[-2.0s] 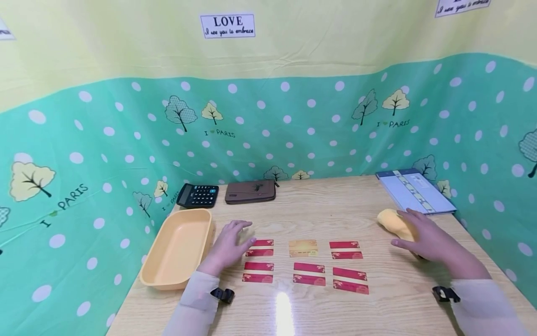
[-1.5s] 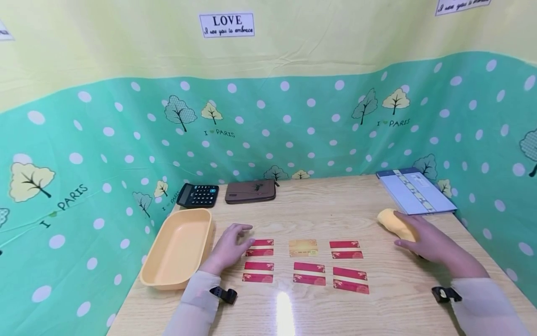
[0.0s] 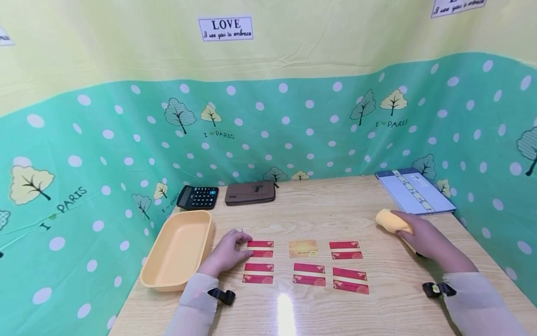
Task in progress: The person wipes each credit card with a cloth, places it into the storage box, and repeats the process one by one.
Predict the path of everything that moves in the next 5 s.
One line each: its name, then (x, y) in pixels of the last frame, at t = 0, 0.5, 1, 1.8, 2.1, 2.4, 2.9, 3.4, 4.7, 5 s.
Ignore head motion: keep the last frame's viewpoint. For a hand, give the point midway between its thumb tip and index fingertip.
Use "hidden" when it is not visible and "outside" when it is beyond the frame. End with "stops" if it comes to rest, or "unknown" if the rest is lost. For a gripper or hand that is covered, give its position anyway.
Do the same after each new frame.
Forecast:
yellow handheld scanner: (395, 222) (393, 219) (392, 218) (378, 206) (363, 196) (346, 189) (332, 181) (319, 184) (298, 200) (303, 197)
red card with gold stripe: (260, 248) (261, 246) (261, 243) (258, 225) (260, 211) (262, 201) (271, 194) (278, 194) (279, 199) (282, 200)
left hand: (249, 248) (249, 247) (249, 247) (247, 224) (247, 211) (247, 200) (256, 193) (262, 192) (273, 197) (270, 197)
right hand: (395, 224) (393, 221) (392, 220) (377, 206) (363, 196) (345, 188) (331, 180) (320, 184) (301, 202) (304, 201)

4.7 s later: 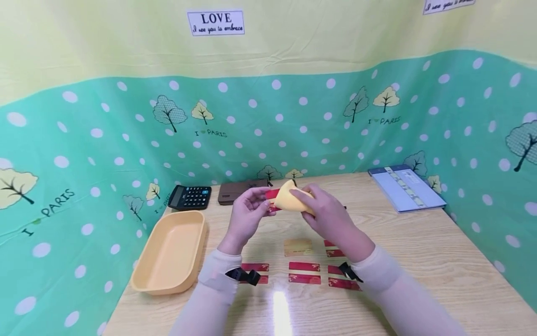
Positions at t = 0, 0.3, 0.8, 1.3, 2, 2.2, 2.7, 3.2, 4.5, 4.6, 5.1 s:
yellow handheld scanner: (293, 200) (298, 196) (295, 198) (313, 184) (317, 180) (316, 180) (315, 181) (313, 183) (290, 202) (293, 201) (295, 198)
red card with gold stripe: (273, 199) (276, 199) (273, 198) (274, 195) (270, 189) (266, 190) (270, 193) (272, 196) (273, 201) (275, 202) (279, 206)
left hand: (268, 196) (264, 197) (262, 195) (257, 194) (255, 195) (251, 195) (254, 192) (256, 193) (271, 199) stops
right hand: (295, 201) (298, 200) (296, 202) (317, 185) (321, 181) (321, 181) (319, 183) (317, 184) (294, 205) (297, 204) (297, 201)

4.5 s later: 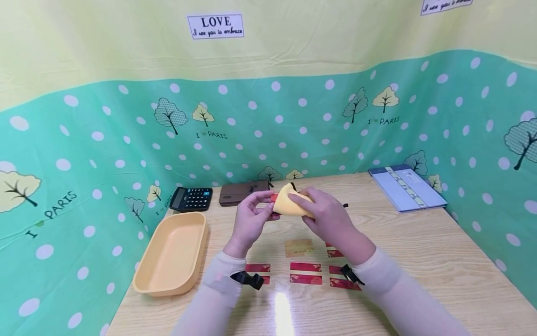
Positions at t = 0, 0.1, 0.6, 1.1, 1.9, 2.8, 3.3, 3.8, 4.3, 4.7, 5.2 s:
yellow handheld scanner: (290, 203) (294, 202) (295, 198) (299, 196) (307, 188) (324, 179) (329, 177) (338, 173) (348, 171) stops
red card with gold stripe: (274, 202) (275, 203) (279, 206) (279, 202) (281, 202) (272, 207) (255, 203) (230, 203) (201, 213) (183, 223) (179, 231)
left hand: (271, 200) (270, 200) (271, 200) (268, 196) (266, 198) (255, 203) (237, 206) (215, 208) (185, 221) (168, 230) (168, 237)
right hand: (294, 206) (297, 204) (297, 202) (300, 199) (311, 192) (327, 180) (334, 178) (343, 174) (352, 171) stops

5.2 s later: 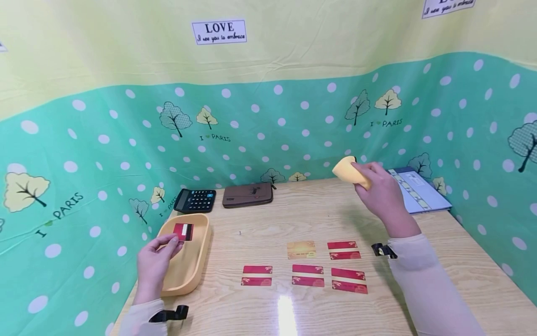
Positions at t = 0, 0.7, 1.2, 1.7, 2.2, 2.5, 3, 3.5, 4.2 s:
yellow handheld scanner: (350, 173) (351, 172) (353, 171) (355, 171) (354, 175) (353, 179) (357, 183) stops
red card with gold stripe: (183, 231) (192, 250) stops
left hand: (172, 238) (175, 242) (182, 234) (208, 230) (233, 234) (244, 243) (250, 264) (248, 276) (247, 280)
right hand: (354, 173) (355, 173) (358, 172) (359, 171) (358, 175) (356, 180) (361, 184) stops

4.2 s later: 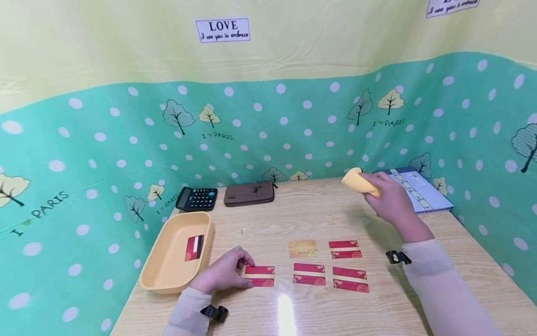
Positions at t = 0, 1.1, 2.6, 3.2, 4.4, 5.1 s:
yellow handheld scanner: (359, 183) (357, 181) (332, 174) (316, 185) (300, 196) (299, 196)
red card with gold stripe: (260, 276) (262, 241) (270, 192) (280, 196) (281, 199) (283, 203)
left hand: (249, 278) (249, 238) (253, 190) (264, 194) (271, 195) (274, 197)
right hand: (363, 183) (359, 181) (334, 174) (317, 186) (302, 198) (302, 197)

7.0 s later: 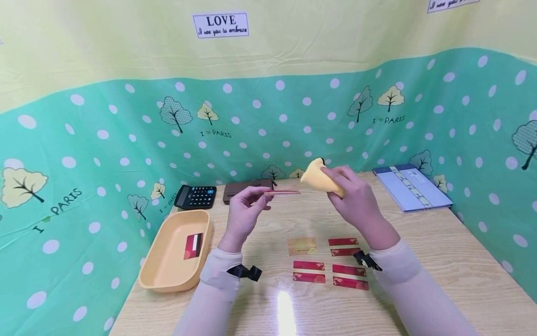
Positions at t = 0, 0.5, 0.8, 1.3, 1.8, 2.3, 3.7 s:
yellow handheld scanner: (320, 178) (318, 179) (316, 180) (301, 193) (305, 189) (304, 191) (310, 186)
right hand: (324, 179) (323, 180) (320, 182) (304, 195) (308, 191) (307, 192) (313, 188)

